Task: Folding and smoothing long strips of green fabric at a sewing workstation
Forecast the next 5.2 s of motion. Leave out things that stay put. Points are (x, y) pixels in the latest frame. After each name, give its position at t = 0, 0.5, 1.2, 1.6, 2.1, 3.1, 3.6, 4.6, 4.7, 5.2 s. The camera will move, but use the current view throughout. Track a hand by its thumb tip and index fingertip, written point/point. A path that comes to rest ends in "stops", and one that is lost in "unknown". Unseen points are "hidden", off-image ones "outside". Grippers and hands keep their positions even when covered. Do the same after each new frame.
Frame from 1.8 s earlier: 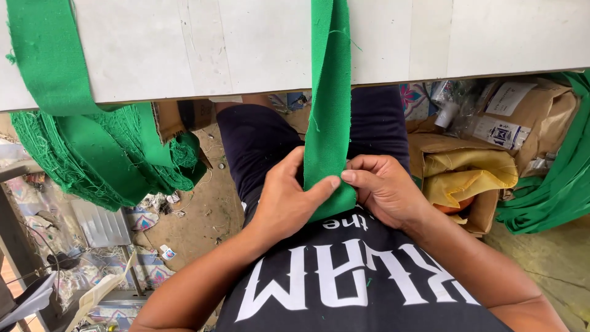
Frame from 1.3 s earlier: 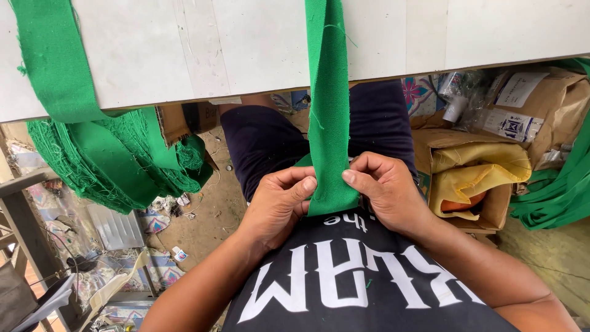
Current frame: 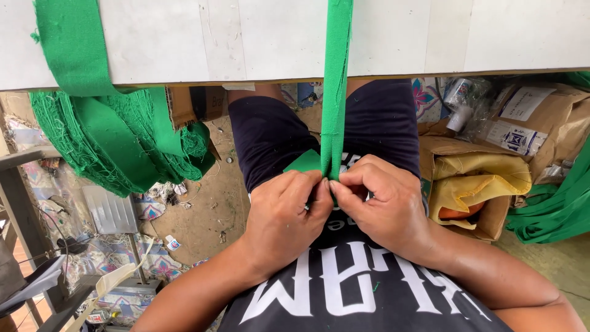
folded green fabric strip: (334, 106) (335, 109) (333, 107) (346, 103) (361, 89) (357, 88) (356, 88) (364, 53) (360, 47) (357, 47)
left hand: (320, 177)/(321, 180) (330, 182)/(327, 180) (319, 177)/(321, 173) (339, 177)/(330, 196) (366, 45)/(344, 52) (346, 50)/(334, 63) (343, 61)/(338, 66) outside outside outside
right hand: (334, 179)/(340, 182) (336, 181)/(334, 182) (350, 183)/(324, 177) (342, 166)/(339, 163) (360, 165)/(357, 161) (369, 165)/(365, 161) (371, 156)/(371, 158) (370, 149)/(364, 155) (356, 163)/(360, 156) (352, 165)/(356, 157)

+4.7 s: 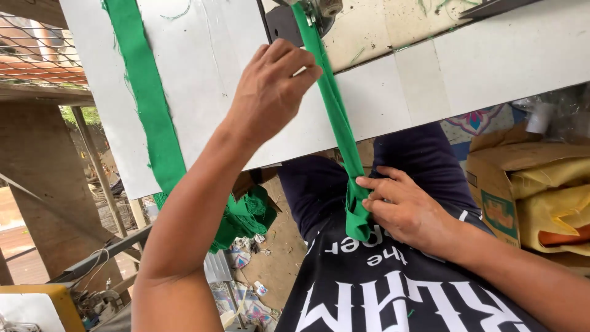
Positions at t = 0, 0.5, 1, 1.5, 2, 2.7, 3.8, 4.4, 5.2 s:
folded green fabric strip: (340, 124) (334, 128) (341, 127) (337, 124) (336, 129) (334, 140) (335, 121) (324, 110) (318, 89)
left hand: (308, 70)/(314, 70) (328, 64)/(319, 72) (325, 54)/(314, 77) (325, 68)/(324, 60) (324, 89)/(319, 62) (330, 98)/(324, 62) (329, 97)/(319, 62) (318, 71)/(314, 35) unknown
right hand: (369, 212)/(369, 207) (356, 219)/(355, 213) (361, 209)/(375, 217) (357, 217)/(356, 214) (366, 210)/(360, 218) (350, 219)/(346, 212) (364, 176)/(354, 184) (335, 146)/(332, 149) (327, 96)/(325, 103)

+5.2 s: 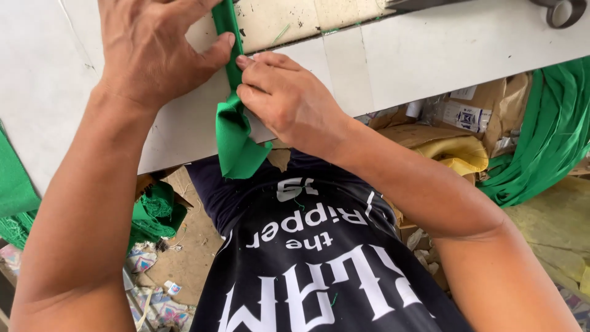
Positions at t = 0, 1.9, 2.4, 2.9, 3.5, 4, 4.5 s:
folded green fabric strip: (235, 74) (213, 64) (238, 66) (246, 85) (231, 65) (218, 73) (239, 55)
right hand: (248, 85)/(245, 93) (248, 146)/(255, 122) (280, 159)/(284, 128) (282, 192)/(283, 201) (304, 167)/(291, 154) (298, 175)/(306, 175) (327, 158)/(318, 160)

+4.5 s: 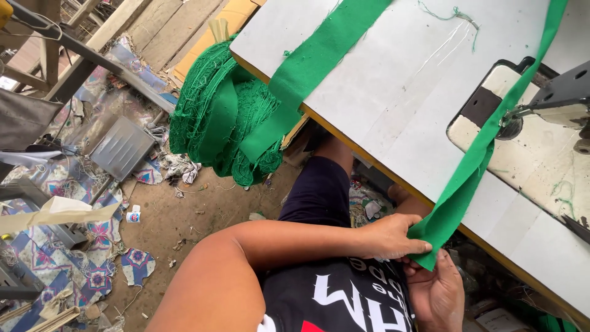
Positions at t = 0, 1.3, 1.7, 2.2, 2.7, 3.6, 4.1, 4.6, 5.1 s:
folded green fabric strip: (478, 157) (442, 200) (448, 202) (457, 200) (456, 197) (482, 199) (484, 184) (480, 182) (473, 176)
left hand: (429, 246)/(420, 243) (403, 245)/(392, 237) (405, 249)/(407, 235) (415, 250)/(428, 247) (412, 246)/(442, 236) (443, 272)/(445, 279) (459, 214)/(454, 217) (452, 214)/(444, 212) (443, 211)/(433, 212)
right hand: (440, 251)/(428, 247) (411, 254)/(406, 261) (413, 257)/(413, 268) (417, 252)/(415, 261) (416, 256)/(408, 256) (440, 269)/(429, 246) (432, 254)/(425, 254) (437, 261)/(426, 252) (428, 263)/(421, 251)

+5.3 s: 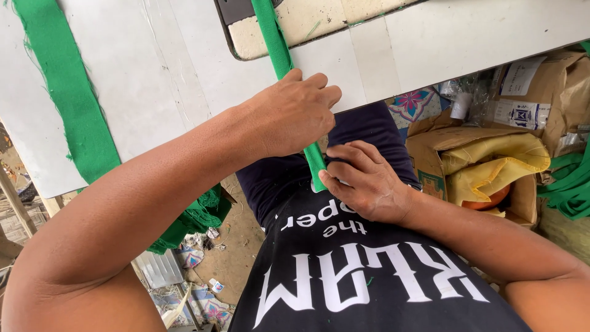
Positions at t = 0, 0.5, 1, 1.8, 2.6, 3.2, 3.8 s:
folded green fabric strip: (284, 70) (291, 83) (294, 86) (291, 93) (288, 93) (294, 93) (296, 94)
left hand: (315, 122)/(305, 129) (276, 58)/(283, 48) (282, 36)/(267, 48) (274, 38)/(268, 22) (286, 61)/(271, 32) (260, 21)/(260, 39) (275, 35)/(277, 37)
right hand: (329, 180)/(322, 176) (322, 180)/(325, 181) (326, 176)/(325, 179) (320, 176)/(316, 179) (315, 186)/(314, 179) (329, 190)/(328, 182) (323, 190)/(323, 183)

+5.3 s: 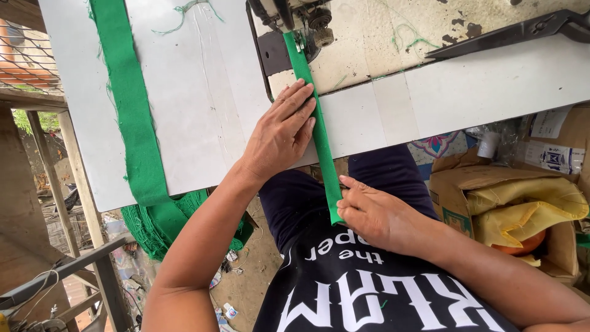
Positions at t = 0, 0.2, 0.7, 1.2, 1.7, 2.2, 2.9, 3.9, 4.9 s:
folded green fabric strip: (319, 131) (317, 131) (320, 129) (320, 130) (315, 130) (312, 124) (310, 110) stops
left hand: (311, 119)/(318, 100) (303, 110)/(320, 99) (314, 105)/(316, 100) (307, 107)/(319, 106) (312, 110)/(309, 83) (313, 124)/(309, 106) (303, 98)/(301, 80) (305, 88)/(303, 76) (304, 113)/(304, 94)
right hand: (340, 219)/(345, 216) (337, 219)/(344, 218) (341, 213)/(343, 217) (344, 212)/(340, 216) (338, 210)/(339, 219) (333, 217)/(329, 214) (325, 182)/(320, 177) (331, 168)/(323, 165) (324, 164)/(336, 171)

